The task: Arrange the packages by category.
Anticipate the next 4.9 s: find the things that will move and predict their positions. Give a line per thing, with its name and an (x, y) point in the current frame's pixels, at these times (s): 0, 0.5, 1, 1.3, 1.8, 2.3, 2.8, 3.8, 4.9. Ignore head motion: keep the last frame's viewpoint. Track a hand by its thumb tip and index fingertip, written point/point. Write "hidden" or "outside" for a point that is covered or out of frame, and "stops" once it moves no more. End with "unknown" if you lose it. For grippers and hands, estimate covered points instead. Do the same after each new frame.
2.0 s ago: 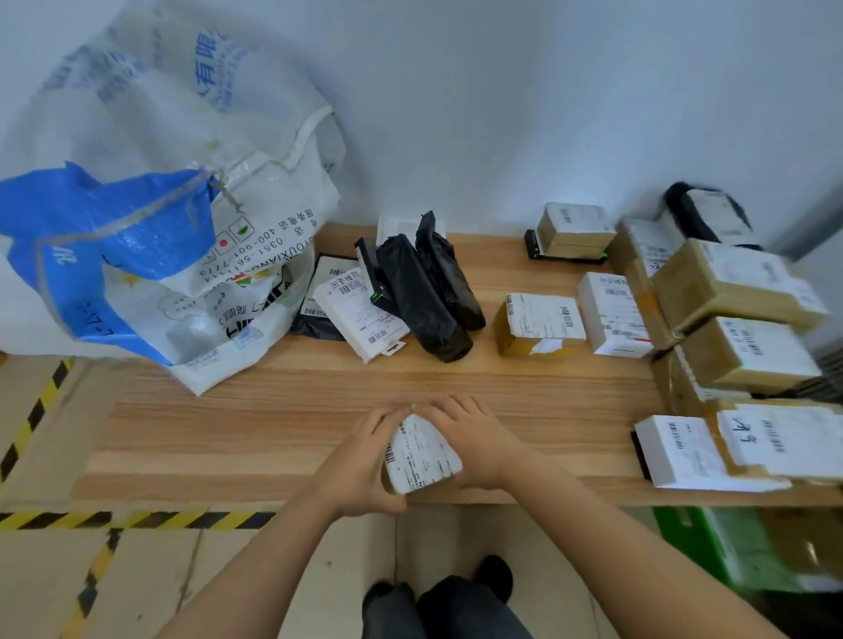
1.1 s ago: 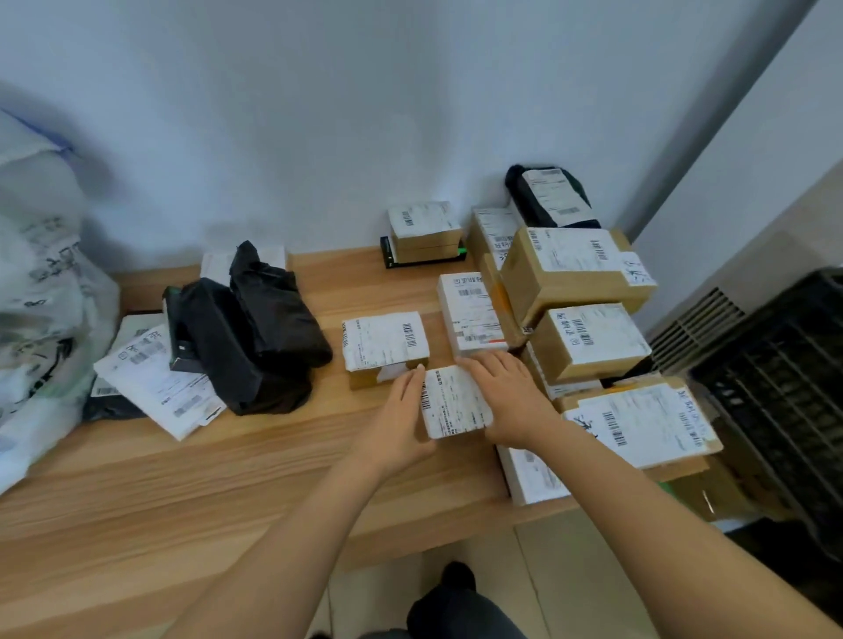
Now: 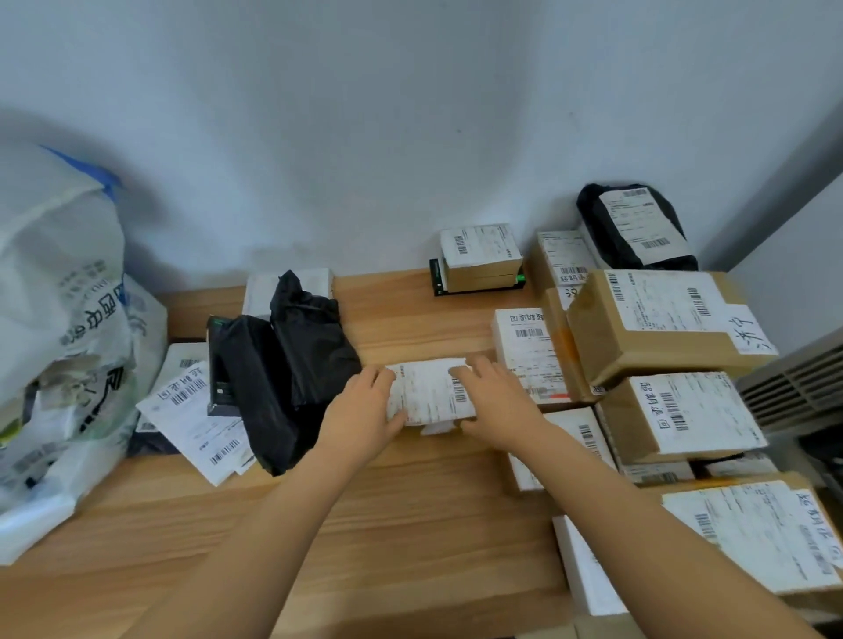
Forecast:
yellow-taped cardboard box: (429, 394) (420, 388) (479, 295) (478, 262) (478, 230) (488, 217) stops
crumpled black plastic parcel: (315, 341) (315, 341) (315, 341) (315, 341) (315, 341) (315, 341) (315, 341) (337, 339) (416, 395)
left hand: (408, 406)/(395, 372) (390, 408)/(389, 353) (439, 327)/(436, 277) (457, 279)/(442, 226) (464, 241)/(457, 201) (404, 279)/(402, 274) (226, 442)/(216, 446) (228, 387)/(223, 384) (424, 444)/(398, 401)
right hand: (452, 420)/(449, 365) (413, 415)/(433, 344) (455, 306)/(510, 273) (468, 276)/(500, 223) (500, 236)/(488, 206) (472, 253)/(467, 243) (340, 359)/(336, 349) (303, 374)/(366, 346) (445, 416)/(461, 406)

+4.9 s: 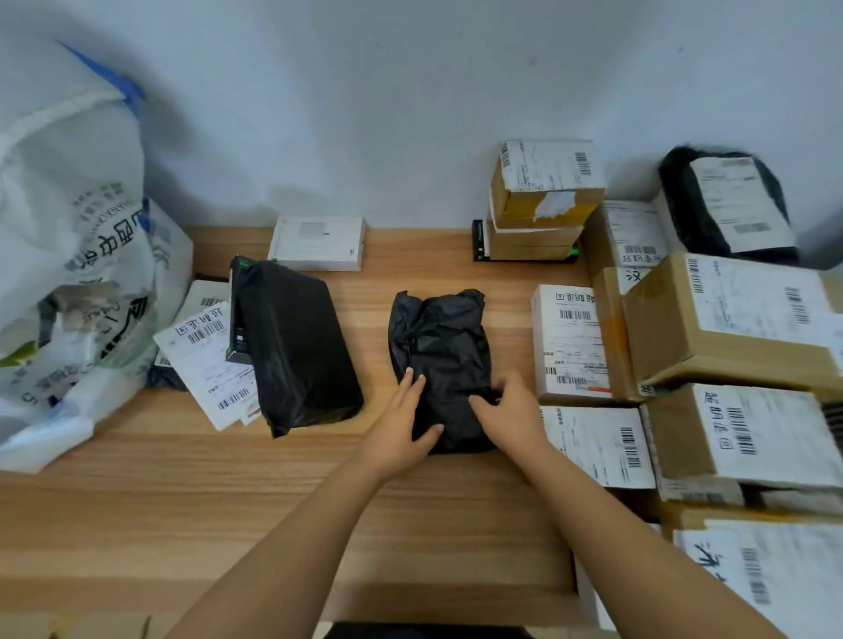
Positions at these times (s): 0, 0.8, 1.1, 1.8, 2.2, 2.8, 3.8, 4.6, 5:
crumpled black plastic parcel: (443, 368) (394, 376) (410, 378) (425, 383) (423, 390) (468, 328) (494, 335) (481, 355) (481, 355)
black plastic-wrapped rectangular parcel: (298, 347) (298, 347) (298, 347) (298, 347) (298, 347) (298, 347) (298, 347) (286, 330) (321, 366)
left hand: (446, 421)/(423, 371) (392, 385)/(361, 360) (388, 409)/(380, 367) (408, 357)/(419, 329) (403, 343)/(407, 329) (449, 321)/(441, 280) (408, 341)/(402, 340) (175, 425)/(159, 425) (217, 414)/(207, 408)
right hand: (472, 395)/(491, 386) (427, 386)/(431, 377) (431, 398)/(450, 379) (479, 386)/(440, 318) (453, 418)/(443, 316) (447, 356)/(504, 312) (444, 347)/(448, 328) (244, 402)/(286, 319) (304, 400)/(352, 340)

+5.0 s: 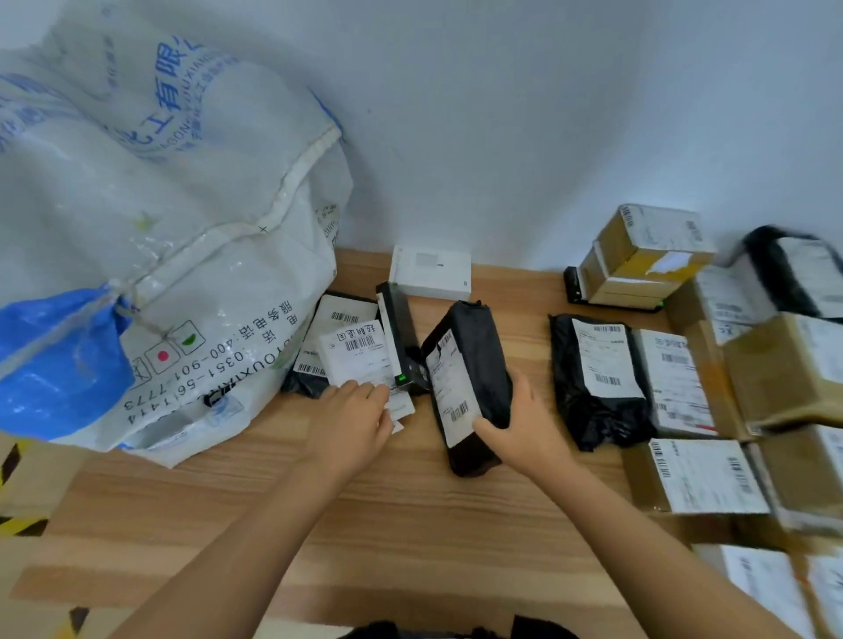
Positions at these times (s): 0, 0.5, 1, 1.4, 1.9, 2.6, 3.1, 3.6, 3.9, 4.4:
black plastic-wrapped rectangular parcel: (466, 386) (502, 391) (500, 390) (572, 347) (645, 354) stops
flat white box: (431, 271) (431, 271) (431, 271) (431, 271) (431, 271) (431, 271) (431, 271) (431, 271) (435, 271) (470, 275)
left hand: (379, 422)/(376, 416) (408, 419)/(407, 415) (409, 425)/(410, 420) (471, 396)/(473, 390) (605, 377)/(598, 303) (612, 356)/(602, 333) (497, 338)/(494, 335) (423, 274)/(409, 261) (418, 263)/(392, 254) (454, 270)/(425, 264)
right hand: (473, 415)/(505, 364) (494, 418)/(532, 382) (472, 427)/(522, 372) (554, 396)/(610, 333) (675, 402)/(666, 313) (660, 376)/(638, 318) (569, 343)/(555, 325) (478, 296)/(477, 282) (460, 274)/(467, 270) (498, 264)/(506, 277)

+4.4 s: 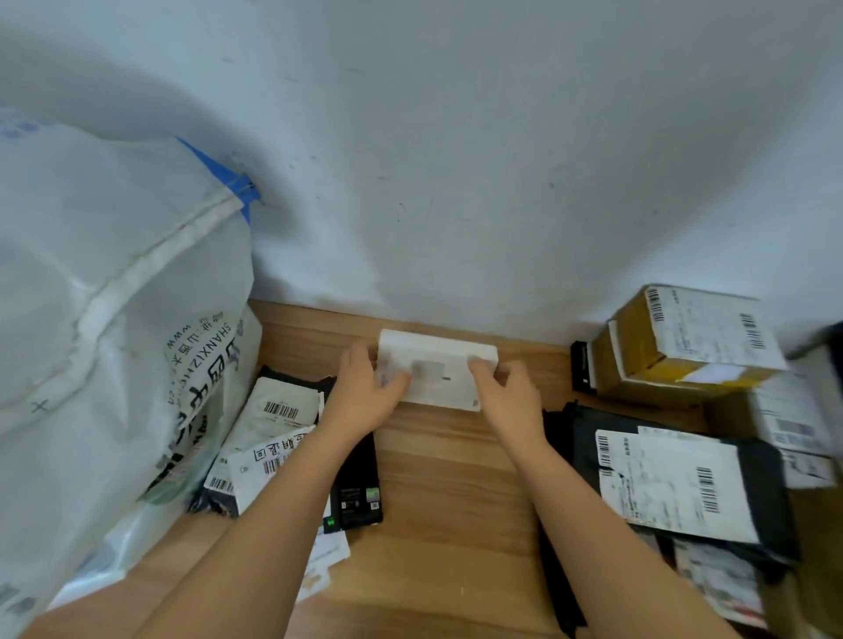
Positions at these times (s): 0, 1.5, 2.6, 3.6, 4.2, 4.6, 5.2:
flat white box: (436, 370) (528, 531) (693, 470) stops
slim black box with green corner: (354, 472) (354, 472) (354, 472) (344, 448) (423, 495) (440, 517) (507, 403)
left hand: (412, 366)/(381, 348) (474, 511)/(475, 455) (672, 497)/(668, 457) (257, 587)/(251, 584) (333, 570)/(328, 566) (371, 592)/(374, 578) (381, 513)/(388, 498)
right hand: (473, 358)/(486, 371) (577, 630)/(597, 477) (731, 539)/(729, 440) (318, 532)/(355, 483) (457, 560)/(462, 527) (432, 595)/(474, 559) (474, 451)/(515, 433)

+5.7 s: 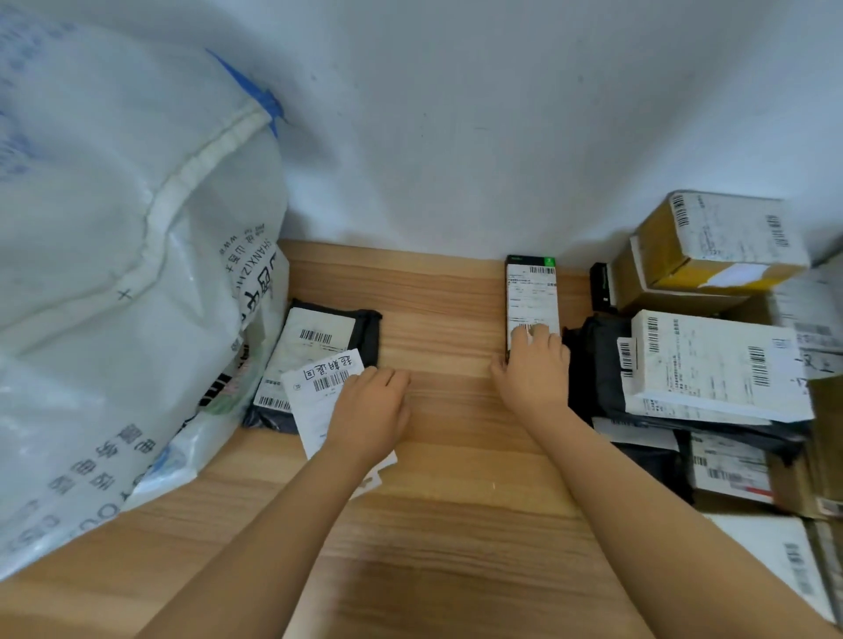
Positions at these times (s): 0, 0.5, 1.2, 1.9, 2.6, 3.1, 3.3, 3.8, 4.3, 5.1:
white box with hang tab: (329, 412) (338, 420) (367, 425) (528, 436) (527, 445) stops
flat black mailer with white label: (311, 362) (311, 362) (311, 362) (311, 362) (311, 362) (332, 390) (362, 421) (376, 425) (387, 465) (478, 383)
left hand: (395, 402)/(402, 392) (304, 474)/(302, 477) (274, 514)/(273, 509) (391, 490)/(391, 483) (295, 510)/(295, 492) (274, 496)/(275, 480) (312, 472)/(308, 432) (346, 450)/(342, 419) (346, 459)/(354, 427) (461, 405)/(430, 360)
right hand: (501, 354)/(519, 342) (349, 474)/(371, 429) (343, 495)/(398, 426) (491, 494)/(551, 446) (370, 450)/(372, 410) (343, 463)/(329, 416) (367, 495)/(366, 451) (375, 468)/(389, 450) (439, 461)/(395, 385) (473, 436)/(543, 362)

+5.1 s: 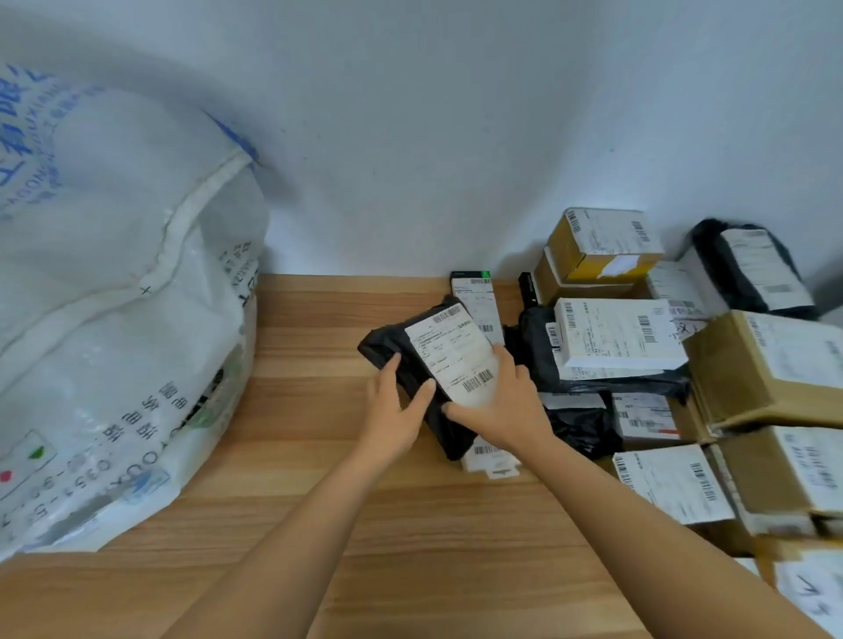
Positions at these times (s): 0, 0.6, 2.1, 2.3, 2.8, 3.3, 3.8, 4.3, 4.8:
white box with hang tab: (489, 448) (489, 448) (458, 449) (457, 424) (472, 404) (470, 412) stops
flat black mailer with white label: (441, 368) (468, 301) stops
brown cardboard box with handwritten label: (788, 472) (788, 472) (788, 472) (788, 472) (788, 472) (788, 472) (818, 462) (596, 521) (468, 488)
left hand: (430, 382)/(399, 353) (454, 305)/(461, 267) (440, 499)/(459, 413) (473, 478)/(442, 395) (514, 456)/(497, 433) (795, 552)/(767, 514) outside/(832, 471) (624, 591)/(590, 547) (450, 531)/(443, 497)
right hand: (443, 407)/(492, 342) (489, 341)/(495, 294) (513, 464)/(492, 412) (543, 482)/(528, 438) (647, 545)/(636, 513) outside outside (699, 573)/(689, 520) (517, 525)/(520, 491)

